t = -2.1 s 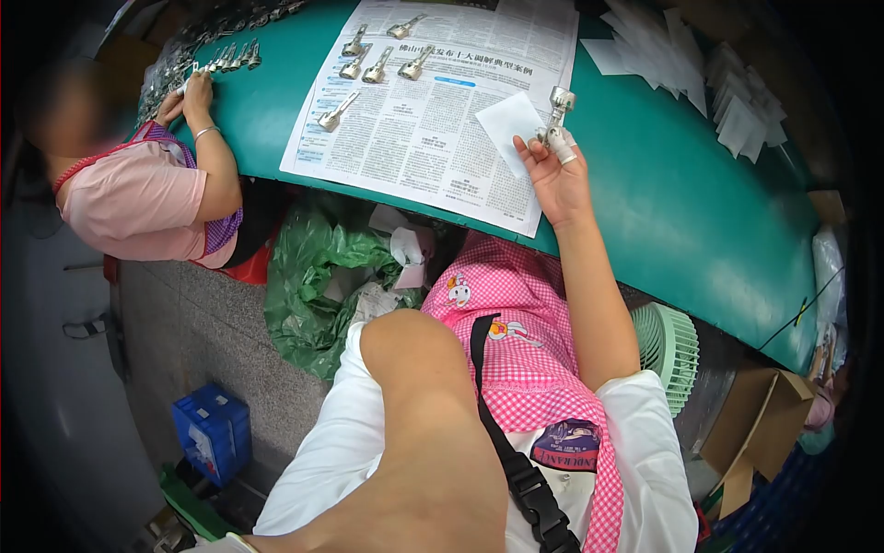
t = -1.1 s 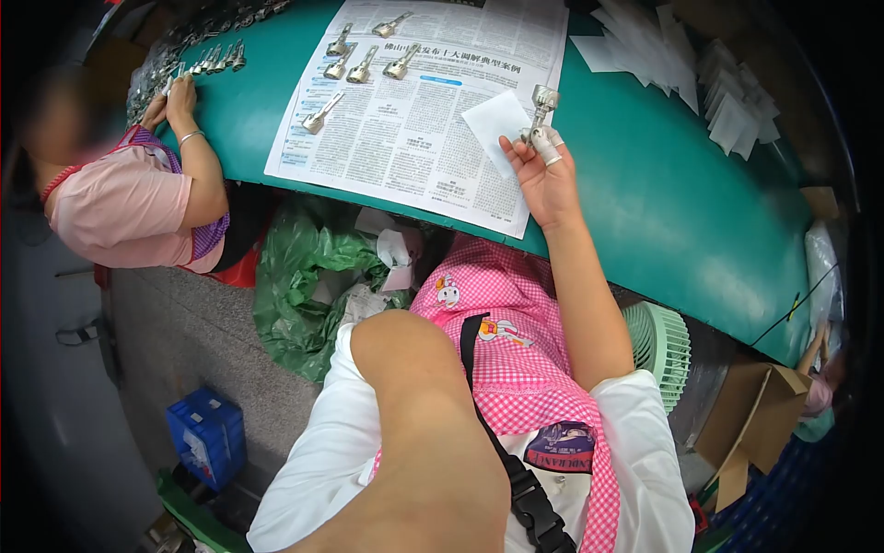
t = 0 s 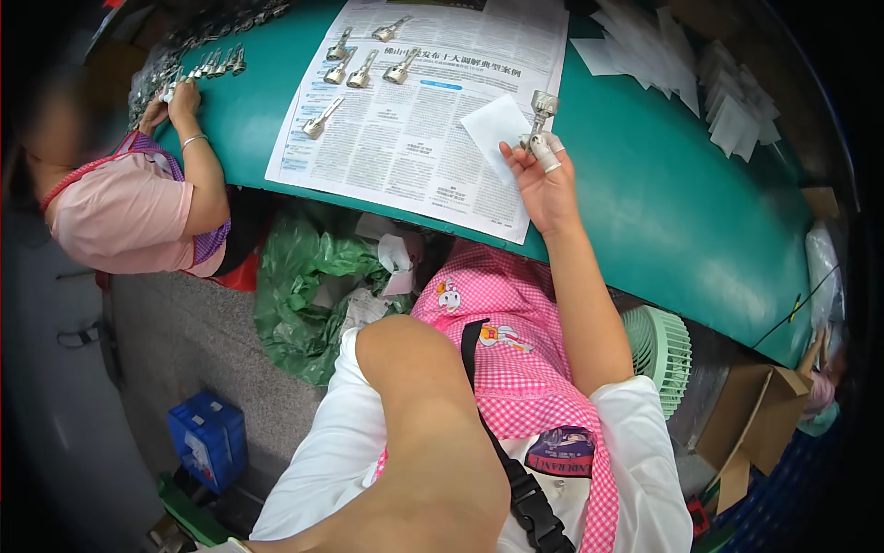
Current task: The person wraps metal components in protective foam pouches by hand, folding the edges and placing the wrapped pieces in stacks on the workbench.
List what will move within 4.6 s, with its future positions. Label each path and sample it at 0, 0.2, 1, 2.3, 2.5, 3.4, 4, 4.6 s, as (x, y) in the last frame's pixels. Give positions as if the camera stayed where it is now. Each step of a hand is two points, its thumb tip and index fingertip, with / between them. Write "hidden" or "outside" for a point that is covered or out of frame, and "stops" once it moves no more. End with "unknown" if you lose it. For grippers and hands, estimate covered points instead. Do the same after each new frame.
silver metal component: (540, 115) (541, 115) (544, 116) (548, 160) (544, 162) hidden hidden hidden
white foam pouch: (495, 131) (495, 131) (505, 122) (511, 128) (516, 124) (536, 124) (740, 153) (751, 146)
right hand: (535, 138)/(534, 140) (535, 139)/(534, 140) (538, 140)/(539, 137) (562, 185)/(566, 184) (559, 185)/(565, 184) (542, 159)/(540, 129) (748, 163)/(751, 160) (755, 156)/(768, 154)

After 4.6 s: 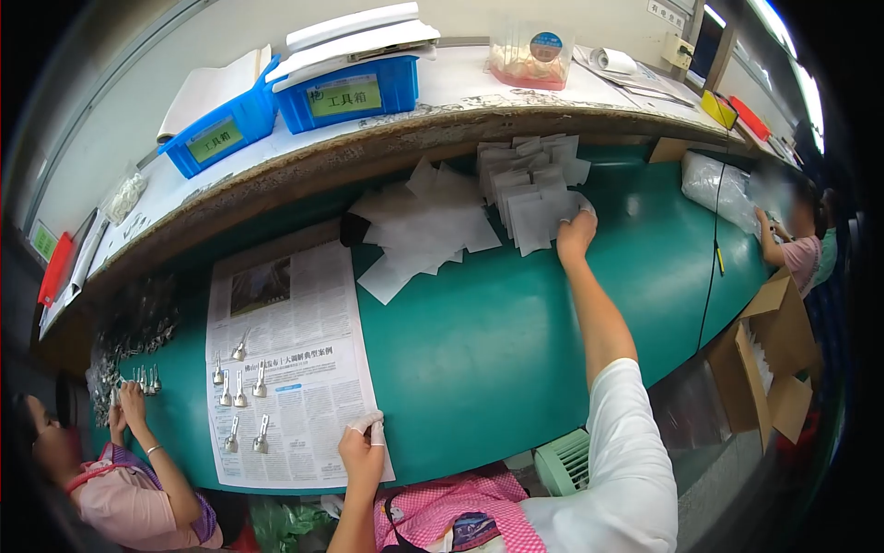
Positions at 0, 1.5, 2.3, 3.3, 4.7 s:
silver metal component: (261, 437) (261, 437) (261, 437) (261, 437) (260, 414)
white foam pouch: hidden (340, 379) (334, 406) (344, 411) (344, 413)
left hand: (376, 426)/(378, 416) (317, 400)/(303, 385) (314, 410)/(318, 405) (343, 434)/(338, 423) (355, 434)/(347, 419)
right hand: (569, 219)/(580, 201) (335, 369)/(337, 371) (359, 397)/(361, 395) (364, 420)/(362, 408) (284, 429)/(281, 419)

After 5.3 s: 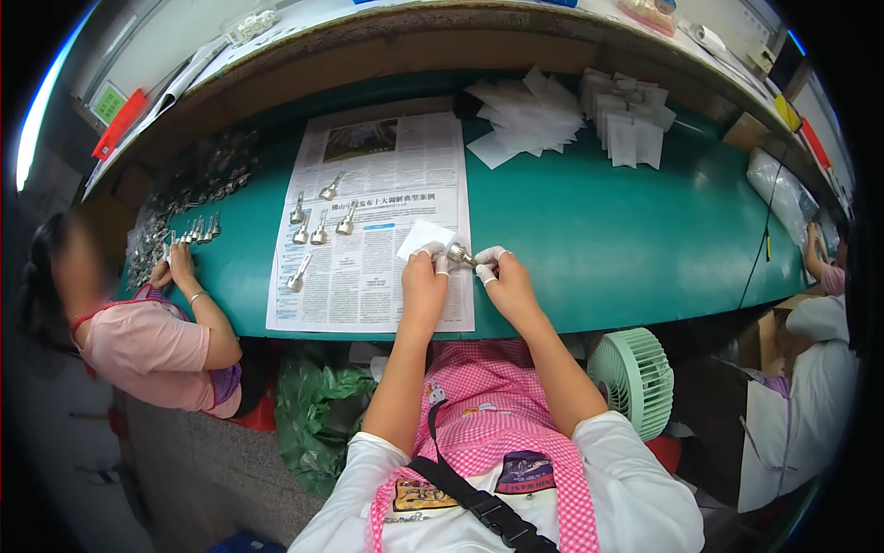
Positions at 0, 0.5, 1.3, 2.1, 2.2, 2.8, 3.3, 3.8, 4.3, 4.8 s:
white foam pouch: (425, 242) (464, 243) (544, 152) (631, 149) (631, 147) (628, 139) (628, 139) (628, 139) (628, 139) hidden
white foam pouch: hidden hidden hidden hidden hidden hidden hidden hidden (445, 235) (449, 275)
left hand: (441, 259)/(439, 249) (462, 253)/(462, 247) (461, 252)/(459, 237) (469, 258)/(474, 249) (469, 257)/(473, 249) (470, 257)/(474, 248) (469, 257)/(473, 249) (470, 259)/(473, 250) (427, 241)/(403, 219) (440, 258)/(433, 250)
right hand: (481, 269)/(482, 262) (480, 252)/(487, 239) (552, 156)/(553, 152) (639, 157)/(648, 147) (632, 165)/(635, 152) (622, 158)/(625, 147) (561, 123)/(573, 116) (578, 114)/(583, 114) (462, 223)/(448, 209) (450, 247)/(449, 236)

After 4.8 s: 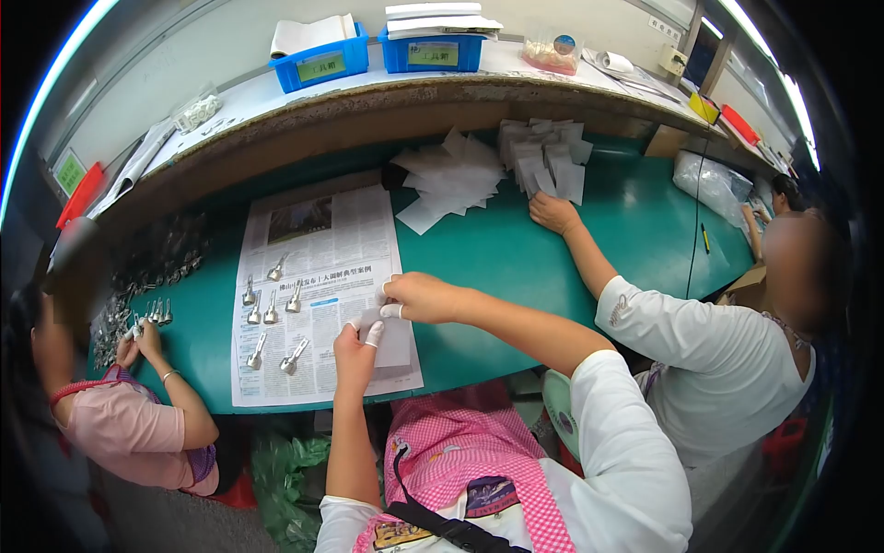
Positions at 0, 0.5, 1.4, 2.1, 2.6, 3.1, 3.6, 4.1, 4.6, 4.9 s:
silver metal component: (293, 358) (293, 358) (293, 358) (293, 358) (293, 358) (293, 358) (293, 358) (293, 364) (292, 370) (332, 324)
white foam pouch: (391, 339) (371, 321) (350, 313) (359, 300) (360, 300) (355, 304) (368, 305) stops
left hand: (380, 325)/(373, 318) (353, 328)/(348, 320) (374, 329)/(361, 318) (350, 323)/(348, 313) (359, 327)/(356, 315) (372, 330)/(370, 324) (380, 332)/(377, 321) (382, 332)/(380, 321) stops
right hand: (387, 314)/(385, 304) (378, 302)/(380, 299) (367, 314)/(370, 316) (366, 323)/(375, 322) (370, 325)/(378, 322) (378, 306)/(375, 298) (317, 343)/(313, 343) (315, 351)/(310, 349) (318, 359)/(310, 354) (343, 336)/(346, 330)

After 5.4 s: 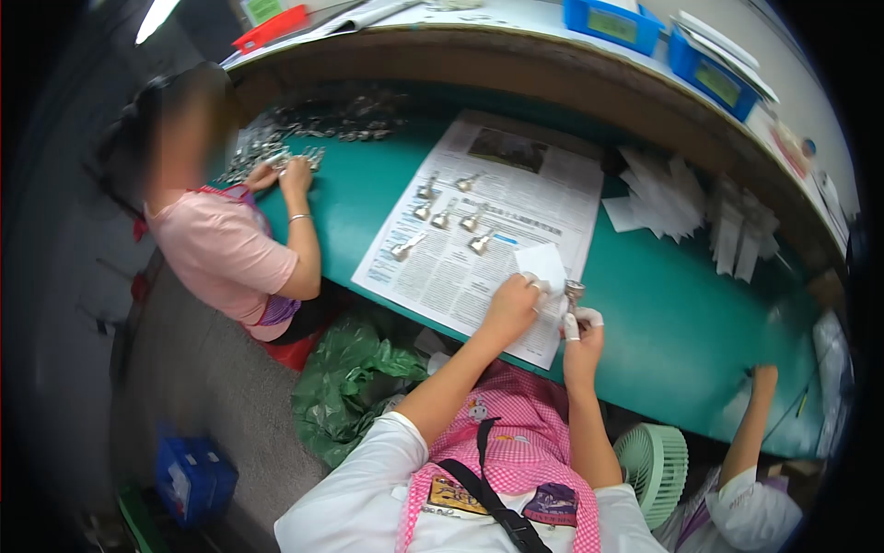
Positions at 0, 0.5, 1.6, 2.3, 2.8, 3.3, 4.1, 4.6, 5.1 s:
silver metal component: (573, 294) (554, 297) hidden hidden hidden hidden hidden hidden hidden
white foam pouch: (541, 267) (535, 263) (572, 293) stops
left hand: (542, 297)/(546, 287) (539, 290)/(543, 282) (558, 295)/(559, 290) (561, 287)/(557, 272) (563, 283)/(564, 275) (559, 284)/(560, 279) stops
right hand: (567, 316)/(574, 315) (563, 318)/(568, 316) (581, 314)/(599, 299) (599, 307)/(598, 298) (586, 302)/(587, 296) (583, 304)/(586, 298) (586, 303)/(588, 299) (585, 304)/(590, 304) (588, 304)/(592, 305)

